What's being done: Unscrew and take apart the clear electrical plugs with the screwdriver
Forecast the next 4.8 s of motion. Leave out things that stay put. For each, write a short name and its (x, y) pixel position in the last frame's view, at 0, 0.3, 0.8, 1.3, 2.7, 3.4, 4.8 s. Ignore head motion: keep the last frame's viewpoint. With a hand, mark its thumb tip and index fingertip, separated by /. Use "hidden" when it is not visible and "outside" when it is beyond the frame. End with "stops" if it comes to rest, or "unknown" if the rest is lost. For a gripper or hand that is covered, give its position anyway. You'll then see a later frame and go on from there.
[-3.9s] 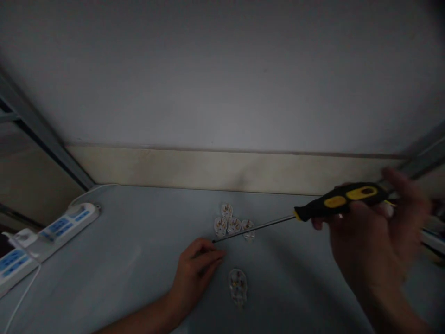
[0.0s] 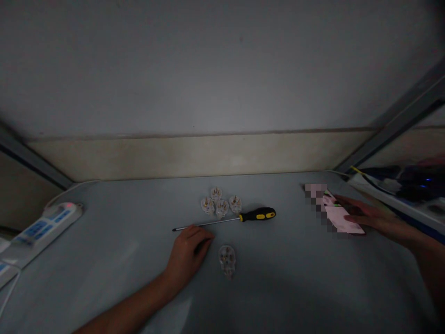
white plug base: (227, 262) (227, 262) (227, 262) (227, 262) (221, 260) (221, 267) (231, 284)
left hand: (209, 237)/(215, 240) (210, 238)/(216, 240) (210, 238)/(216, 240) (212, 238)/(219, 239) (224, 277)/(225, 244) (225, 277)/(226, 253) (220, 272)/(222, 242)

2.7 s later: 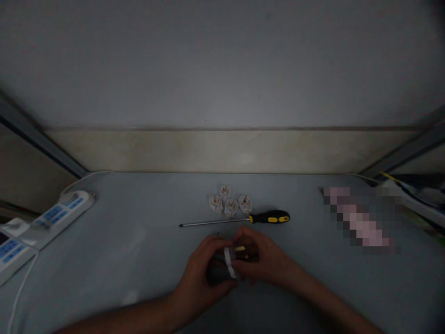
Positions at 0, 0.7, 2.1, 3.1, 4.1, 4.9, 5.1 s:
clear plug cover: (235, 263) (237, 270) (230, 258) (229, 259) (226, 254) stops
white plug base: (229, 263) (229, 270) (240, 292) stops
left hand: (233, 282)/(235, 249) (233, 282)/(236, 257) (228, 276)/(231, 245) (224, 276)/(231, 244) (223, 270)/(228, 238) stops
right hand: (231, 266)/(234, 250) (234, 265)/(238, 255) (238, 239)/(227, 231) (241, 234)/(235, 234) (241, 236)/(236, 236) (234, 249)/(231, 249) (233, 251)/(233, 254)

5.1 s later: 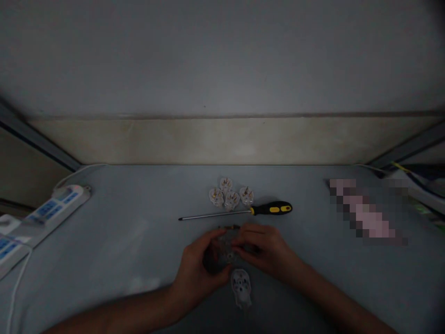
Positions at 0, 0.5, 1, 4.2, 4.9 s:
brass plug pin: (232, 245) (236, 234) stops
left hand: (224, 264)/(226, 234) (219, 261)/(223, 236) (220, 261)/(223, 237) (211, 247)/(215, 238) (222, 304)/(232, 279)
right hand: (234, 247)/(234, 250) (242, 234)/(242, 236) (240, 226)/(243, 233) (431, 226)/(430, 220) (267, 284)/(253, 272)

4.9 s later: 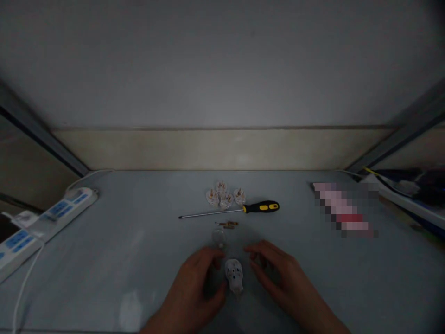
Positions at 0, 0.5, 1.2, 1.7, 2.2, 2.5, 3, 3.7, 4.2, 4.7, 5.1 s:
clear plug cover: (219, 238) (219, 238) (219, 238) (219, 238) (219, 238) (219, 238) (219, 240) (225, 247) (224, 240) (223, 240) (223, 244)
brass plug pin: (233, 223) (233, 223) (233, 223) (233, 223) (232, 223) (238, 219) (233, 229) (227, 234) (222, 233) (221, 234) hidden
brass plug pin: (229, 227) (229, 227) (229, 227) (229, 227) (229, 227) (229, 227) (229, 227) (229, 227) (229, 227) (229, 227) (228, 237)
left hand: (217, 281)/(225, 259) (221, 272)/(227, 264) (231, 306)/(232, 257) (225, 288)/(230, 256) (223, 289)/(230, 256) (228, 288)/(226, 248) (216, 247)/(217, 226) (220, 257)/(226, 229) (224, 250)/(220, 225) stops
right hand: (253, 260)/(243, 252) (243, 238)/(233, 230) (249, 226)/(242, 221) (243, 229)/(234, 222) (239, 225)/(234, 221) (242, 221)/(239, 219) (238, 228)/(234, 226) (232, 234)/(226, 233) (240, 223)/(234, 219) (235, 226)/(233, 226) (231, 235)/(228, 234)

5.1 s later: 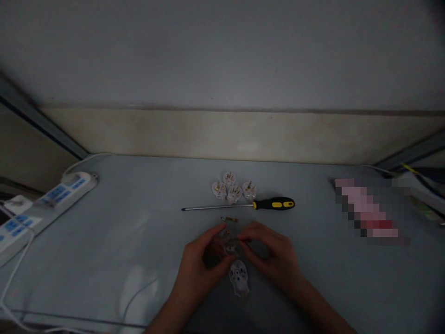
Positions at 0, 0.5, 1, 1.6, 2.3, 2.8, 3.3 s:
clear plug cover: (229, 244) (232, 247) (232, 248) (226, 235) (228, 237) (232, 237) hidden
brass plug pin: (232, 219) (232, 219) (232, 219) (242, 217) (232, 232) hidden hidden
left hand: (231, 257)/(227, 226) (231, 259)/(232, 227) (232, 262)/(233, 229) (228, 251)/(224, 222) (230, 253)/(227, 223) (233, 254)/(226, 221) (228, 263)/(235, 216)
right hand: (242, 241)/(239, 240) (239, 244)/(236, 244) (241, 244)/(233, 239) (244, 219)/(240, 219) (238, 234)/(233, 236) (245, 231)/(232, 215) unknown

